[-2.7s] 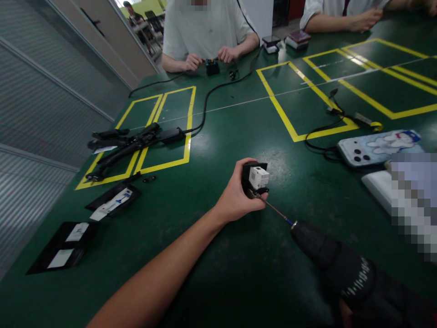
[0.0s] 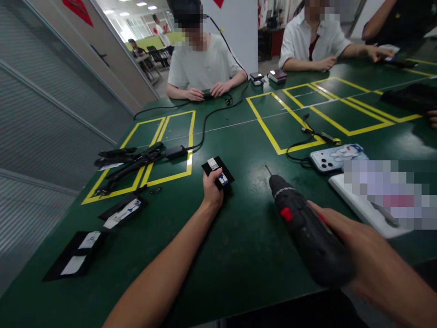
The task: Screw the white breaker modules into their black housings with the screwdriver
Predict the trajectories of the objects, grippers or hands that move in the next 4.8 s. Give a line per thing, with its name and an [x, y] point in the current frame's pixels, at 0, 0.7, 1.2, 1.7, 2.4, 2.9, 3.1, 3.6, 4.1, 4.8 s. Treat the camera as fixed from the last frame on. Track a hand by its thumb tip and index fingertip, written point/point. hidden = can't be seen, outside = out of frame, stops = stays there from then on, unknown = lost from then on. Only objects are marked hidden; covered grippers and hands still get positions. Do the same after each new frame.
black cordless drill: [318, 244] [285, 211] [297, 203] stops
black breaker housing: [217, 173] [216, 178] [220, 198] [221, 199] [226, 190] [229, 198] [229, 198] [230, 202] [233, 199] [234, 198]
white breaker module: [218, 171] [219, 178] [227, 200] [228, 199] [232, 189] [236, 199] [235, 199] [235, 202] [238, 199] [241, 198]
small black retaining clip: [218, 171] [228, 190] [237, 205] hidden hidden [240, 197] [239, 196] [240, 197] [240, 192] [240, 191]
left hand: [219, 170]/[218, 167] [222, 179]/[216, 171] [234, 207]/[223, 183] [234, 202]/[225, 182] [226, 187]/[228, 181] [228, 188]/[233, 189] [228, 187]/[233, 191] [230, 190]/[234, 187] [233, 202]/[236, 194] [232, 201]/[234, 197]
right hand: [319, 245]/[303, 209] [300, 224]/[282, 189] unknown

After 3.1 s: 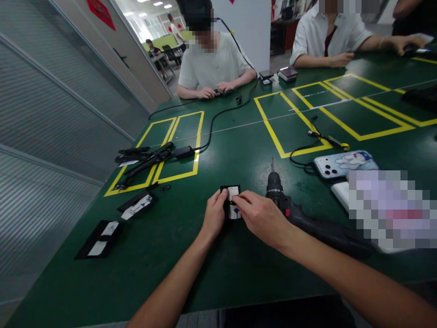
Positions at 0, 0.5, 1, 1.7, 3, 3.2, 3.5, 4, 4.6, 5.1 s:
black breaker housing: [229, 200] [229, 204] [232, 202] [232, 201] [228, 208] [228, 209] [228, 207] [226, 207] [166, 236] [169, 240]
white breaker module: [234, 202] [234, 205] [236, 203] [239, 202] [236, 203] [237, 206] [237, 208] [238, 204] [241, 201] [236, 211]
small black retaining clip: [234, 202] [234, 203] [235, 199] [234, 198] [192, 180] stops
left hand: [228, 190]/[233, 194] [230, 193]/[235, 190] [232, 205]/[235, 198] [231, 204]/[233, 200] [192, 182]/[192, 180] [192, 180]/[188, 176] [225, 206]/[220, 182] [233, 218]/[229, 189] [173, 242]/[159, 220] [233, 223]/[226, 200]
right hand: [242, 207]/[232, 200] [243, 206]/[231, 202] [244, 202]/[233, 198] [245, 201]/[233, 195] [238, 207]/[237, 200] [233, 221]/[234, 191] [241, 221]/[231, 191] [238, 215]/[239, 185] [238, 210]/[244, 179] [241, 224]/[230, 186]

